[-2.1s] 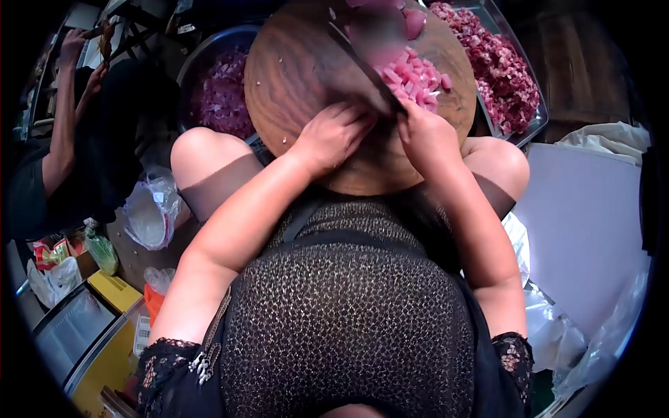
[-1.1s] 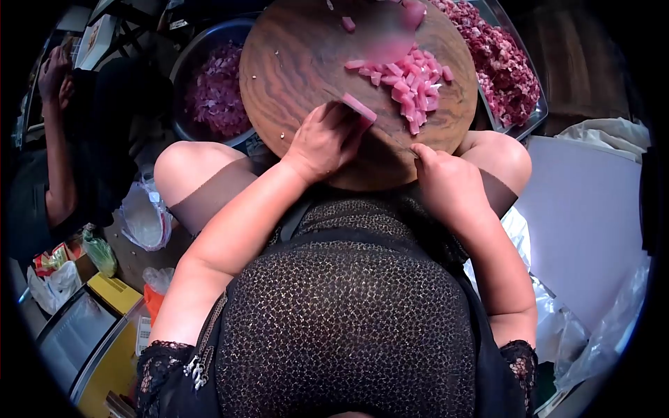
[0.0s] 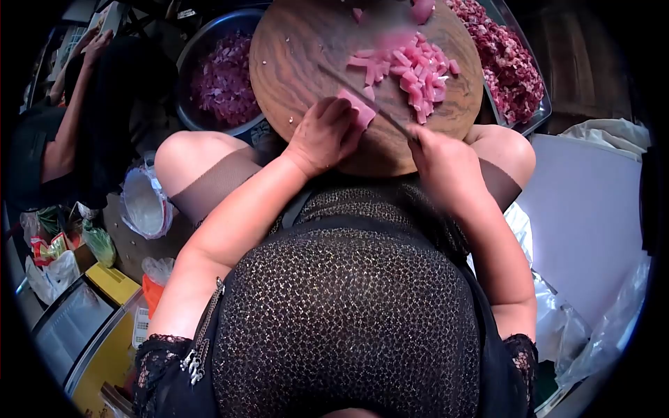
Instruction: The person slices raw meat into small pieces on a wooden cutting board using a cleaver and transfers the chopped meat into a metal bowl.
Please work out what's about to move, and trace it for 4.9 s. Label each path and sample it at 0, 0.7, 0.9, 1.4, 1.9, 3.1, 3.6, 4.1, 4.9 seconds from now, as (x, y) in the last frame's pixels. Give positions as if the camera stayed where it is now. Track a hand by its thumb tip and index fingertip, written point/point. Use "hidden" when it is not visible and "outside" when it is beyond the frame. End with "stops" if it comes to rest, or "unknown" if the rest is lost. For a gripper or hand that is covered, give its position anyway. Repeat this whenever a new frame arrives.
steel cleaver with wooden handle: (366, 101) (361, 113) (364, 123) (356, 121) (339, 79) (314, 92) (336, 134) (382, 87) (312, 103)
small slab of pink raw meat: (355, 111) (351, 119) (351, 120) (347, 125) (344, 132) (332, 141) (331, 147) (326, 119) hidden
left hand: (355, 130)/(359, 111) (348, 138)/(352, 122) (351, 136)/(356, 118) (345, 141)/(357, 125) (341, 146)/(351, 131) (330, 151)/(340, 138) (325, 153)/(338, 145) (332, 124)/(321, 114) (333, 143)/(337, 132)
right hand: (416, 142)/(414, 132) (409, 153)/(408, 143) (412, 159)/(412, 155) (409, 159)/(407, 148) (385, 125)/(385, 115) (357, 129)/(363, 125) (378, 169)/(388, 167) (410, 122)/(414, 120) (364, 140)/(368, 141)

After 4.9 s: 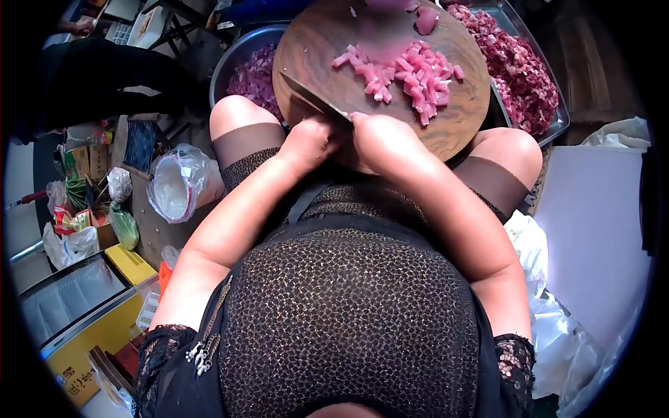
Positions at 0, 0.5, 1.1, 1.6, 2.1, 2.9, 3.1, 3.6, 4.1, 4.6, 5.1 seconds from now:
steel cleaver with wooden handle: (317, 99) (463, 45) (482, 38) (409, 92) (383, 115) (340, 110) (386, 131) (415, 106) (373, 101) (363, 65) (337, 77)
flat slab of pink raw meat: hidden outside (391, 18) (339, 94) (348, 124) (323, 112) (325, 108) (352, 87) (353, 95) (348, 90) (345, 95)
pile of pink meat strips: (418, 76) (423, 72) (425, 65) (429, 67) (414, 73) stops
left hand: (340, 139)/(344, 130) (414, 55)/(405, 30) (402, 17)/(390, 13) (354, 76)/(364, 47) (345, 132)/(337, 125) (308, 98)/(312, 86) (307, 95)/(309, 82) (347, 89)/(343, 85) (360, 112)/(358, 94) (358, 106)/(358, 92) (357, 106)/(357, 93)
right hand: (362, 132)/(368, 135) (470, 83)/(466, 88) (480, 70)/(478, 76) (433, 126)/(432, 129) (425, 153)/(429, 146) (383, 139)/(398, 139) (435, 164)/(446, 166) (437, 138)/(444, 147) (405, 124)/(411, 123) (398, 93)/(404, 94) (380, 102)/(387, 104)

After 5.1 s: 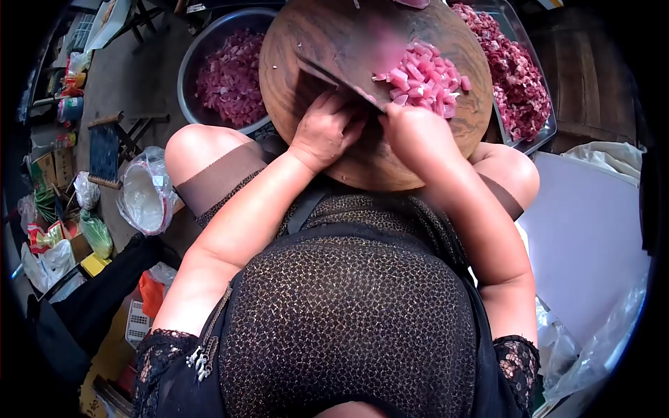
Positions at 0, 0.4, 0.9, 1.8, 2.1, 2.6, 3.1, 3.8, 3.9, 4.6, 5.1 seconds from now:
steel cleaver with wooden handle: (341, 84) (361, 112) (373, 122) (356, 111) (357, 124) (356, 98) (346, 118) (476, 70) (487, 66) (512, 51) (413, 111)
flat slab of pink raw meat: (355, 111) (354, 114) (350, 116) (351, 115) (349, 123) (355, 125) (350, 122) (376, 104) hidden hidden hidden
left hand: (361, 119)/(364, 105) (356, 125)/(362, 111) (352, 132)/(357, 120) (350, 134)/(357, 121) (353, 134)/(359, 123) (351, 133)/(358, 124) (351, 135)/(359, 128) (382, 111)/(375, 104) (396, 97)/(392, 87) outside outside
right hand: (390, 118)/(397, 120) (409, 146)/(412, 145) (413, 156)/(418, 155) (403, 150)/(410, 147) (414, 168)/(417, 168) (391, 107)/(399, 109) (387, 158)/(396, 159) (479, 98)/(478, 110) (487, 95)/(484, 106) (510, 79)/(505, 87) (442, 150)/(435, 148)

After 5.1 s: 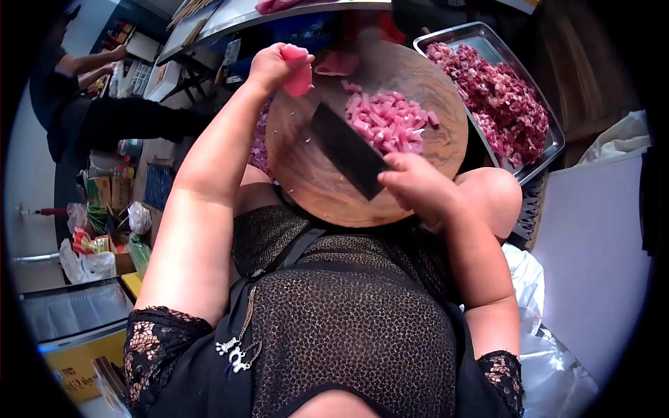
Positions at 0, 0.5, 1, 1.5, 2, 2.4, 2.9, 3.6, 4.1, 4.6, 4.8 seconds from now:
steel cleaver with wooden handle: (350, 152) (370, 138) (312, 163) (311, 159) (386, 164) (388, 165) (345, 166) (351, 175) (334, 130) (318, 138) (330, 147)
oval slab of pink raw meat: (297, 72) (314, 167) (305, 162) (308, 164) (307, 170) (327, 177) (332, 167) (335, 162) (328, 167) (325, 170) (324, 171)
left hand: (312, 55)/(302, 55) (310, 148)/(307, 141) (290, 144)/(290, 135) (290, 145)/(290, 134) (302, 155)/(300, 150) (320, 201)/(317, 197) (346, 176)/(350, 163) (344, 174)/(347, 160) (339, 179)/(340, 167) (339, 180)/(341, 168) (334, 183)/(335, 175)
right hand: (379, 178)/(378, 178) (396, 164)/(394, 159) (344, 190)/(353, 184) (347, 184)/(357, 189) (412, 193)/(423, 199) (413, 196)/(423, 195) (381, 199)/(385, 201) (379, 195)/(382, 190) (364, 164)/(370, 163) (354, 170)/(358, 170) (362, 180)/(368, 180)

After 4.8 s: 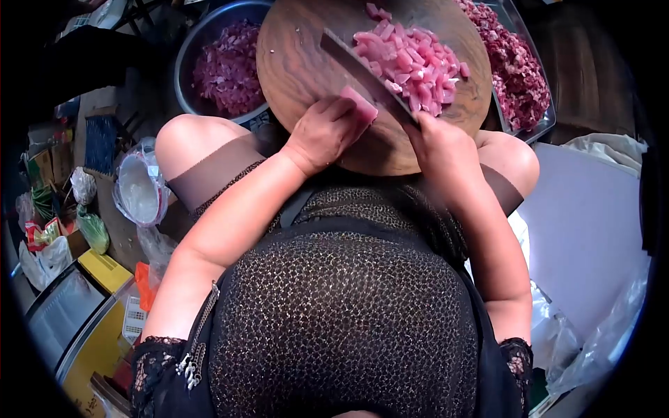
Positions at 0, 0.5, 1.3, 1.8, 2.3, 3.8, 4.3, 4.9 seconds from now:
steel cleaver with wooden handle: (368, 78) (336, 66) (343, 78) (328, 77) (319, 112) (313, 78) (336, 135) (404, 69)
oval slab of pink raw meat: (358, 110) (357, 117) (349, 120) (350, 131) (342, 130) (333, 139) (331, 136) (351, 69)
left hand: (358, 125)/(362, 116) (359, 125)/(364, 114) (347, 139)/(352, 127) (345, 142)/(355, 130) (343, 148)/(358, 136) (327, 141)/(336, 129) (319, 146)/(331, 138) (343, 73)/(339, 67)
right hand: (413, 128)/(417, 128) (384, 108)/(386, 110) (393, 127)/(396, 121) (371, 118)/(377, 117) (374, 149)/(381, 145) (354, 128)/(361, 112) (382, 180)/(392, 181) (439, 113)/(444, 112)

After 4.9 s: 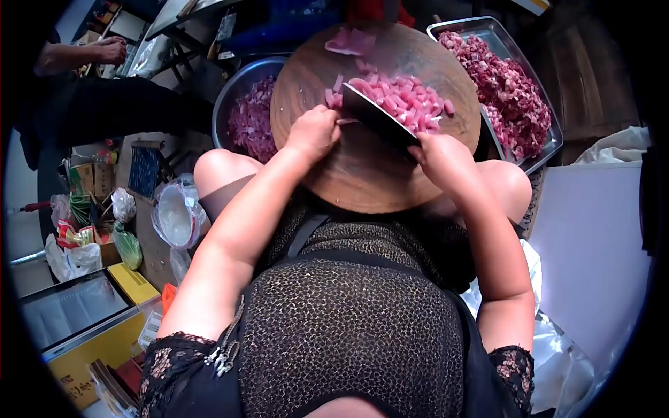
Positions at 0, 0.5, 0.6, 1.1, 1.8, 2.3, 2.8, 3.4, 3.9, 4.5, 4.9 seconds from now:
steel cleaver with wooden handle: (379, 116) (396, 111) (394, 114) (361, 124) (424, 76) (384, 127) (385, 124) (375, 122) (325, 136) (348, 149) (399, 150)
broad slab of pink raw meat: (350, 42) (350, 42) (350, 42) (350, 42) (358, 42) (321, 48) (342, 145) (328, 134) (324, 139) (330, 134) (336, 138)
left hand: (336, 125)/(333, 120) (332, 124)/(329, 124) (336, 119)/(332, 115) (354, 142)/(352, 134) (350, 42)/(351, 33) (311, 30)/(326, 31) (327, 134)/(324, 125) (306, 132)/(304, 130) (302, 130)/(300, 130) (302, 130)/(299, 130) (326, 129)/(319, 125)
right hand: (413, 150)/(421, 149) (424, 146)/(430, 149) (421, 150)/(425, 155) (401, 152)/(404, 163) (439, 113)/(434, 114) (412, 154)/(414, 161) (408, 156)/(417, 159) (404, 161)/(411, 160) (365, 160)/(375, 159) (395, 177)/(399, 177) (429, 184)/(438, 189)

